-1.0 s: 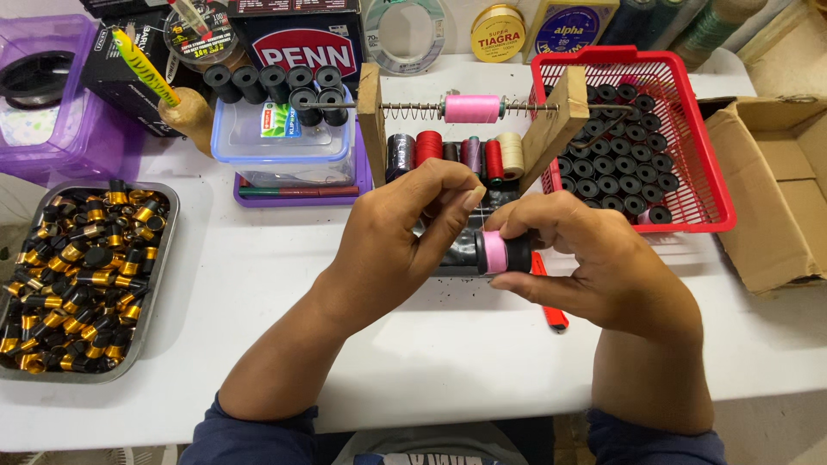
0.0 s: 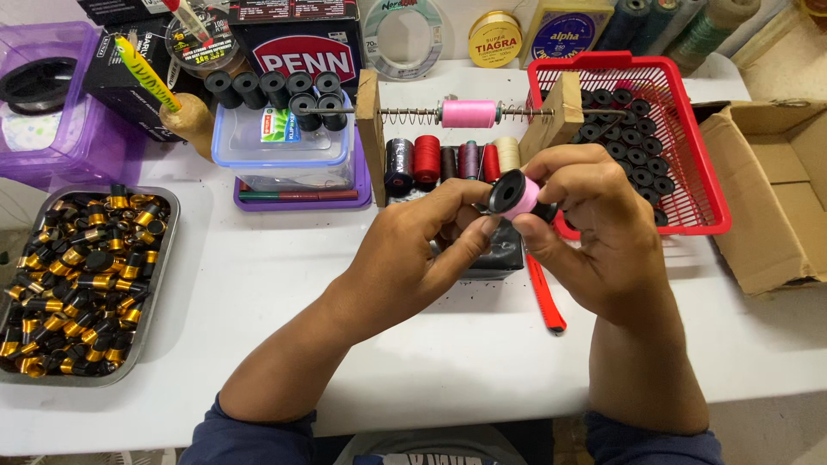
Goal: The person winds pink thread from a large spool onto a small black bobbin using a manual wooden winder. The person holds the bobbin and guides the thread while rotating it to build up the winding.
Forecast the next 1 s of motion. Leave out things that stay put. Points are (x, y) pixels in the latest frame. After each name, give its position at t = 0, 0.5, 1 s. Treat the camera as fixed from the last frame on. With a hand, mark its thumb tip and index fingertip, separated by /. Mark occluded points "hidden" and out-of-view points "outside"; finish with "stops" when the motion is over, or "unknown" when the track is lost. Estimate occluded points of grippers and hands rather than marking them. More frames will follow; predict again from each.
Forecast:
small black bobbin with pink thread: (519, 196) (510, 188) (524, 157)
left hand: (491, 227)/(504, 200) (483, 224)/(494, 166) (491, 237)/(498, 176)
right hand: (524, 217)/(552, 200) (507, 202)/(497, 156) (522, 191)/(554, 146)

